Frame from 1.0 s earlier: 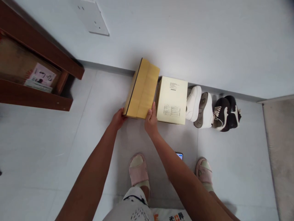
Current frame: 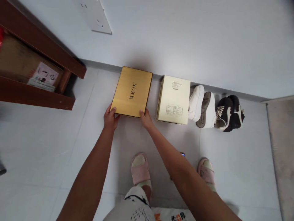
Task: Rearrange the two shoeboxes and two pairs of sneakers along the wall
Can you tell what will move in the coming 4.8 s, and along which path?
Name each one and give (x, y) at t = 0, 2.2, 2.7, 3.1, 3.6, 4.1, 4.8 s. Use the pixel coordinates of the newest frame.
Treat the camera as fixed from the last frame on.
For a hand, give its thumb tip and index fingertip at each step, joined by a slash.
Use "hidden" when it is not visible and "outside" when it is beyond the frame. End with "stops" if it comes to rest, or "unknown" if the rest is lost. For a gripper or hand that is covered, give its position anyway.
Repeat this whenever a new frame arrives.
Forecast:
cream shoebox: (174, 100) (170, 96) (172, 96) (175, 99) (167, 99) stops
left hand: (117, 108)/(114, 102) (164, 117)/(156, 109) (156, 116)/(156, 113) (159, 117)/(157, 113) (154, 116)/(149, 109) (155, 114)/(149, 106) (194, 125)/(191, 114)

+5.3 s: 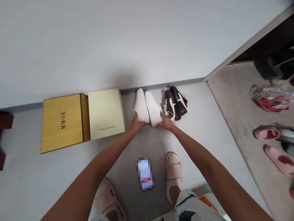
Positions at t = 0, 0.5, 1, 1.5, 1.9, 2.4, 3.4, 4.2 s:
white sneaker: (153, 109) (154, 103) (151, 103) stops
black sneaker with white stripe: (170, 106) (170, 106) (170, 106) (170, 106) (170, 106) (170, 104) hidden (163, 102)
black sneaker with white stripe: (180, 101) (180, 101) (180, 101) (180, 101) (179, 98) (179, 99) (175, 97) (175, 100)
left hand: (145, 123)/(139, 118) (146, 121)/(145, 117) (143, 120)/(144, 116) (142, 120)/(143, 117) (158, 124)/(158, 120) (174, 120)/(172, 118) unknown
right hand: (156, 126)/(156, 121) (153, 121)/(154, 118) (152, 120)/(152, 116) (151, 120)/(151, 116) (179, 111)/(180, 107) (181, 113)/(184, 110) (176, 111)/(175, 108) (163, 128)/(161, 125)

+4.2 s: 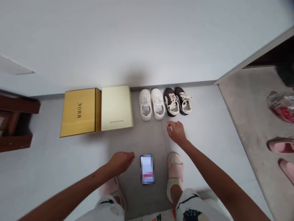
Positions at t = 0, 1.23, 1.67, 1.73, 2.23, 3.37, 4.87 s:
gold MMOK shoebox: (81, 112) (81, 112) (81, 112) (81, 112) (81, 112) (81, 116) (87, 111)
cream shoebox: (117, 107) (117, 107) (120, 105) (116, 106) (122, 110) (122, 108) (122, 108)
left hand: (132, 159)/(131, 163) (109, 116)/(109, 114) unknown
right hand: (169, 127)/(167, 125) (130, 113)/(132, 113) (130, 113)/(131, 113) (129, 113)/(127, 113) (130, 118)/(135, 113) (91, 121)/(104, 117) (145, 134)/(146, 120)

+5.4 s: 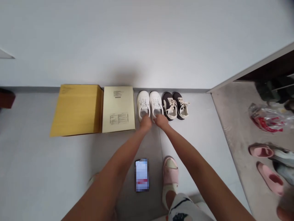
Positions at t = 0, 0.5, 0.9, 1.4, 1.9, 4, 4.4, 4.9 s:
gold MMOK shoebox: (78, 110) (78, 110) (78, 110) (78, 110) (78, 110) (81, 110) stops
white sneaker: (156, 105) (159, 110) stops
black sneaker with white stripe: (169, 106) (169, 106) (169, 106) (172, 107) (175, 108) (156, 113) stops
black sneaker with white stripe: (181, 105) (181, 105) (181, 104) (187, 106) (185, 106) (164, 111) stops
left hand: (151, 122)/(150, 117) (143, 119)/(142, 116) (164, 121)/(164, 111) unknown
right hand: (154, 120)/(155, 120) (162, 117)/(164, 123) (178, 118)/(178, 113) (192, 112)/(191, 117) (190, 116)/(192, 115) (90, 122)/(98, 122) (89, 122)/(99, 121) (88, 122)/(97, 121)

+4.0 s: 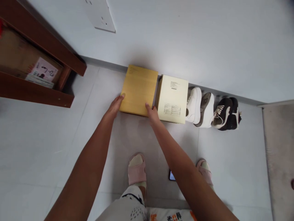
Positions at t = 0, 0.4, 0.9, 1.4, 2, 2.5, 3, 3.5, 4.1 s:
gold MMOK shoebox: (138, 90) (139, 90) (138, 90) (132, 89) (131, 86) (136, 88) (144, 89) (133, 90) (133, 90)
right hand: (146, 103)/(148, 105) (144, 103)/(147, 105) (144, 103)/(146, 104) (139, 104)/(148, 101) (126, 105)/(138, 98) (140, 106)/(146, 100) (152, 109)/(152, 100) (145, 108)/(149, 103) (140, 111)/(142, 105)

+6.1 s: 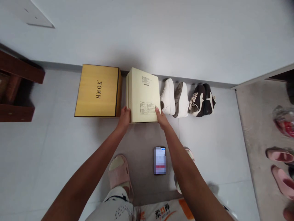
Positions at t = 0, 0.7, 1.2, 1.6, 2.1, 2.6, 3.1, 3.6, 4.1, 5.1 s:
cream shoebox: (144, 95) (134, 91) (142, 91) (148, 92) (141, 96) stops
left hand: (130, 109)/(129, 108) (133, 111)/(127, 105) (128, 112)/(133, 108) (134, 112)/(137, 113) (130, 116)/(130, 113) (129, 113)/(128, 109) (135, 117)/(127, 107) (173, 118)/(169, 107) unknown
right hand: (157, 107)/(153, 107) (142, 106)/(146, 100) (151, 106)/(152, 100) (163, 106)/(165, 99) (153, 106)/(152, 103) (152, 106)/(152, 105) (160, 112)/(163, 107) unknown

